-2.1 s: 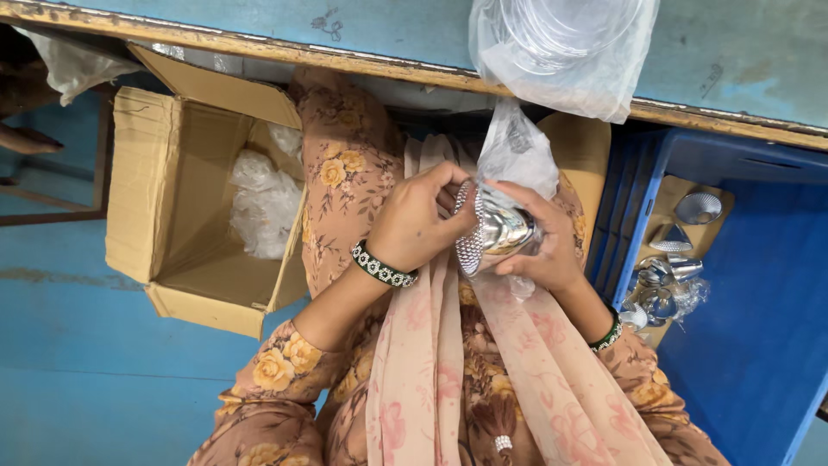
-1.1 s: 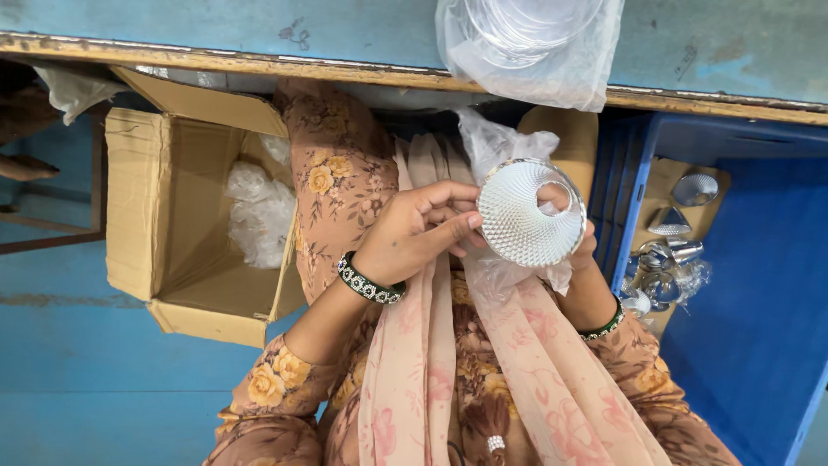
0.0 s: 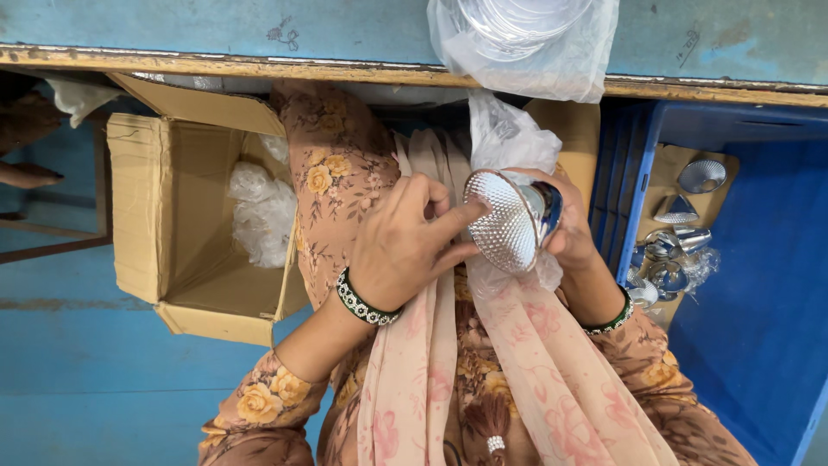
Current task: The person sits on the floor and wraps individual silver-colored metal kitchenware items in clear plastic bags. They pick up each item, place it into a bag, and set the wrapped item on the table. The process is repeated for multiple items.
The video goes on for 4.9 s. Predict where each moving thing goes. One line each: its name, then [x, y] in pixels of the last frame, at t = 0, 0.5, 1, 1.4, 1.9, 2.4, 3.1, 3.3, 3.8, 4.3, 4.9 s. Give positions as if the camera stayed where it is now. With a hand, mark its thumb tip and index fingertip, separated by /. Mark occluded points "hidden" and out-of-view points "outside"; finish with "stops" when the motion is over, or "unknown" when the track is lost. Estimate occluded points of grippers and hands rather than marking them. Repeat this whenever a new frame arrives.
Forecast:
dimpled silver cone reflector: [511, 220] [522, 231] [521, 212] [521, 204] [522, 196] [641, 171] [641, 84] [611, 71] outside outside outside
clear plastic bag: [515, 276] [515, 285] [520, 281] [519, 279] [515, 280] [555, 243] [567, 187] [542, 188] [574, 152] [615, 120] [603, 141]
crumpled clear plastic bag: [510, 137] [514, 142] [495, 136] [476, 140] [447, 153] [576, 104] [576, 21] [586, 4] outside outside outside
left hand: [475, 252]/[480, 207] [488, 259]/[471, 202] [490, 259]/[473, 191] [489, 257]/[472, 191] [489, 254]/[476, 198] [458, 221]/[448, 179] [441, 185]/[436, 173] [439, 183]/[436, 170] [441, 185]/[433, 174] [444, 186]/[438, 174] [488, 197]/[475, 133]
right hand: [562, 247]/[500, 178] [582, 257]/[506, 183] [568, 196]/[519, 164] [595, 210]/[507, 172] [574, 194]/[515, 180] [666, 157]/[588, 126] [670, 99]/[617, 66] [627, 115]/[580, 88] [678, 84]/[655, 46] [768, 18]/outside [747, 30]/outside

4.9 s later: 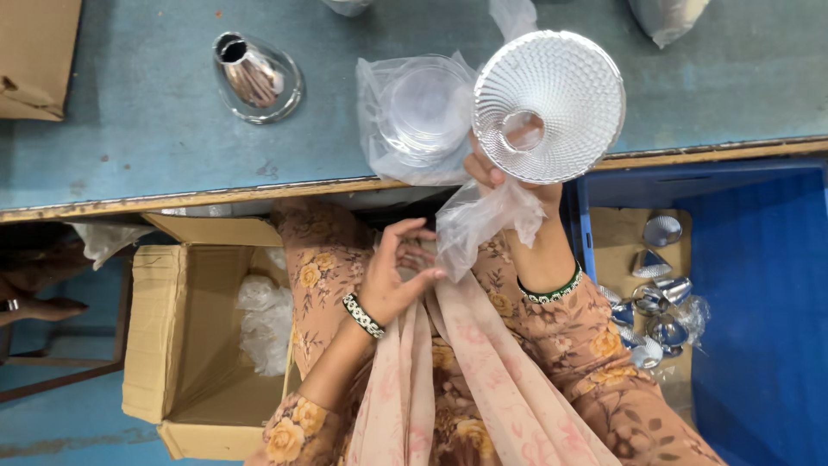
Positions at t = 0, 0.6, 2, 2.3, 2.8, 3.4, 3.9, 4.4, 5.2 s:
dimpled silver cone reflector: [549, 107] [519, 107] [419, 191] [424, 245] [463, 278] [452, 258] [452, 276] [452, 304] [457, 289]
clear plastic bag: [485, 220] [484, 229] [437, 287] [427, 268] [453, 311] [447, 282] [455, 291] [450, 318] [458, 303]
crumpled clear plastic bag: [514, 18] [488, 36] [453, 125] [427, 139] [448, 207] [461, 201] [460, 208] [443, 216] [467, 215]
left hand: [438, 273]/[419, 227] [432, 263]/[427, 249] [423, 251]/[428, 233] [400, 200]/[396, 191] [432, 253]/[432, 247] [414, 236]/[416, 234] [418, 236]/[423, 236] [429, 241]/[424, 235] [428, 242]/[422, 236]
right hand: [543, 145]/[520, 131] [529, 154]/[510, 148] [433, 230]/[432, 158] [460, 258]/[431, 196] [474, 262]/[453, 243] [495, 265]/[471, 233] [482, 245]/[455, 249] [468, 262]/[434, 272] [494, 261]/[457, 257]

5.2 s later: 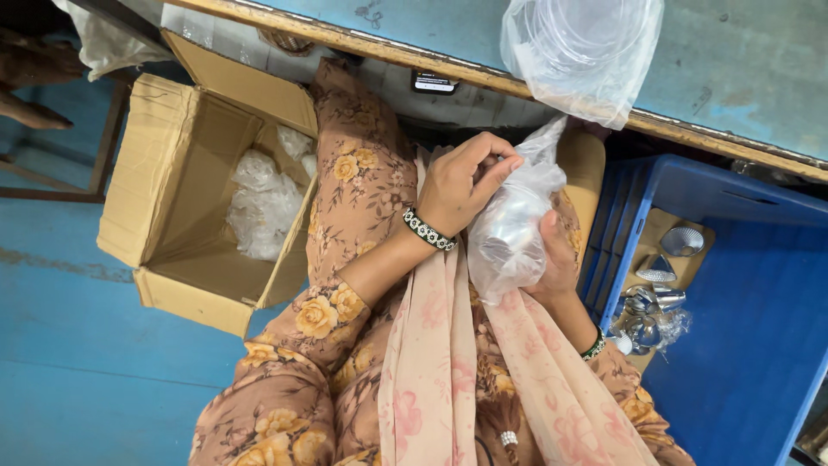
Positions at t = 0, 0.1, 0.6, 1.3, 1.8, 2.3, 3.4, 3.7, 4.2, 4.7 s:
dimpled silver cone reflector: [511, 227] [507, 233] [540, 228] [522, 243] [482, 280] [469, 289] [509, 234] [485, 193] hidden hidden
clear plastic bag: [507, 242] [505, 246] [535, 240] [516, 267] [480, 292] [470, 302] [515, 244] [494, 207] hidden hidden
crumpled clear plastic bag: [543, 153] [550, 155] [554, 156] [498, 172] [450, 184] [425, 205] [485, 178] [502, 160] [475, 175] [484, 161]
left hand: [516, 162]/[508, 153] [518, 162]/[511, 152] [546, 208]/[531, 195] [543, 236]/[531, 231] [559, 264]/[562, 248] [585, 266]/[567, 251] [505, 282]/[512, 253] [459, 240]/[474, 209] unknown
right hand: [557, 211]/[508, 196] [557, 216]/[506, 202] [593, 194]/[535, 185] [557, 244]/[505, 215] [497, 307]/[479, 247] [486, 308]/[483, 242] [547, 233]/[472, 197] [555, 199]/[475, 179] [498, 194]/[460, 184] [508, 180]/[472, 172]

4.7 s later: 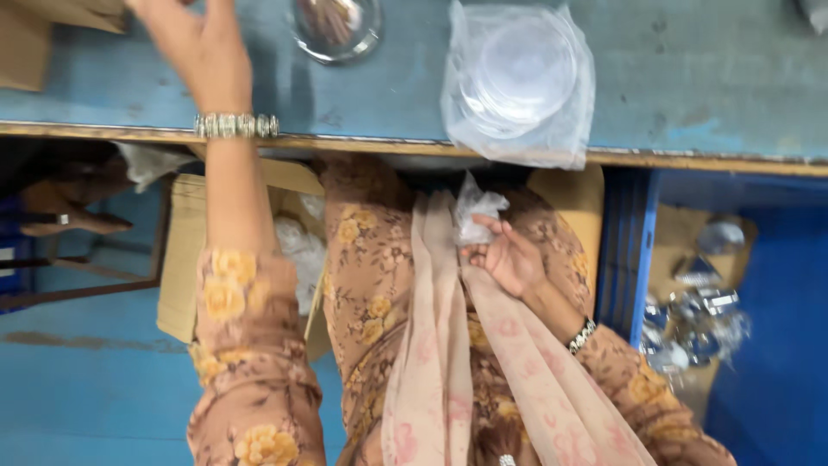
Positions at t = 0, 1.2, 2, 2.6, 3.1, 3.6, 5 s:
crumpled clear plastic bag: [477, 212] [501, 219] [281, 235] [291, 252] stops
shiny silver cone reflector: hidden hidden hidden hidden hidden outside [469, 232]
small clear plastic bag: hidden hidden hidden hidden hidden outside [469, 229]
left hand: outside [496, 271]/[511, 232] [298, 229]/[265, 228] [325, 230]/[322, 225] [385, 192]/[378, 172] [394, 196]/[387, 178] [481, 249]/[480, 230]
right hand: [507, 223]/[472, 219] [513, 248]/[492, 218] [501, 215]/[490, 211] [465, 245]/[454, 230] outside outside [499, 222]/[469, 222]

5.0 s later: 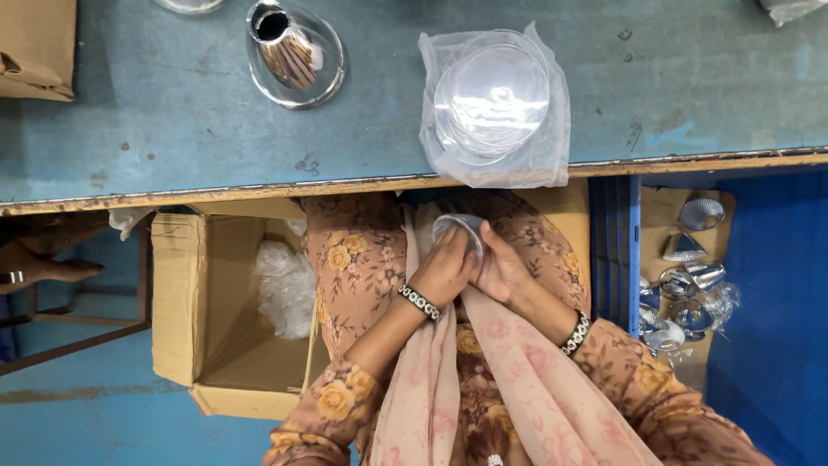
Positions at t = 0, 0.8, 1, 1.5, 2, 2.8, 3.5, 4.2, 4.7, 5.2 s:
shiny silver cone reflector: [458, 238] [458, 211] [464, 212] [461, 212] [457, 211] [455, 204] [465, 227] [441, 230] [409, 257] [279, 45]
small clear plastic bag: [458, 236] [454, 211] [461, 219] [459, 217] [456, 213] [455, 201] [470, 225] [461, 234] [475, 212] [459, 215]
left hand: [472, 255]/[469, 236] [458, 252]/[461, 245] [440, 226]/[446, 215] [459, 242]/[453, 228] [449, 234]/[442, 223] [434, 222]/[430, 214] [428, 233]/[432, 228] [455, 250]/[425, 206] [437, 276]/[386, 226] [315, 57]/[238, 3]
right hand: [487, 226]/[457, 227] [486, 190]/[466, 192] [492, 189]/[469, 192] [484, 188]/[482, 186] [481, 194]/[480, 197] [489, 198]/[498, 197] [494, 191]/[482, 196] [464, 209]/[456, 213] [497, 190]/[483, 191] [477, 194]/[468, 197]

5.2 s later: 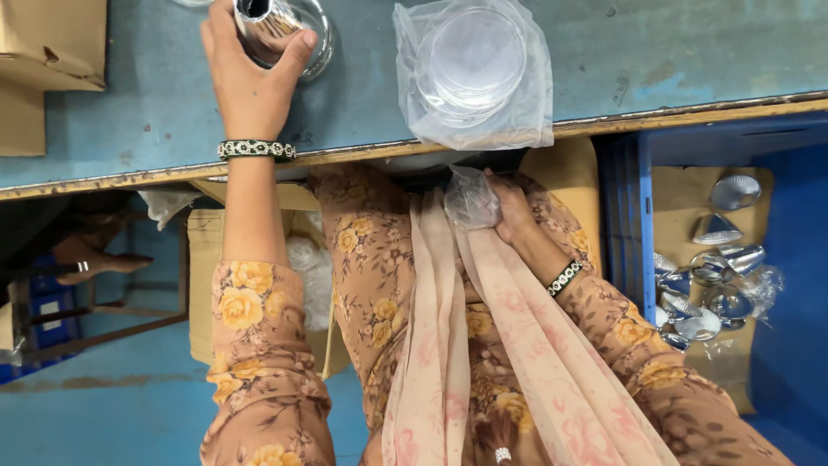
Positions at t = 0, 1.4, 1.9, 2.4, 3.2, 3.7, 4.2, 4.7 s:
shiny silver cone reflector: [274, 26] outside outside outside hidden hidden hidden hidden
small clear plastic bag: [471, 198] [491, 219] [489, 220] [494, 230] [498, 243] [486, 255] [499, 236] [500, 240]
plastic-covered silver cone reflector: hidden hidden outside outside [468, 215] [462, 219] [463, 206] [465, 214]
right hand: [488, 176]/[479, 180] [483, 184]/[480, 181] [483, 184]/[480, 183] [476, 187]/[476, 195] [487, 185]/[461, 196] [459, 234]/[448, 208] [494, 196]/[469, 202] [495, 192]/[463, 200]

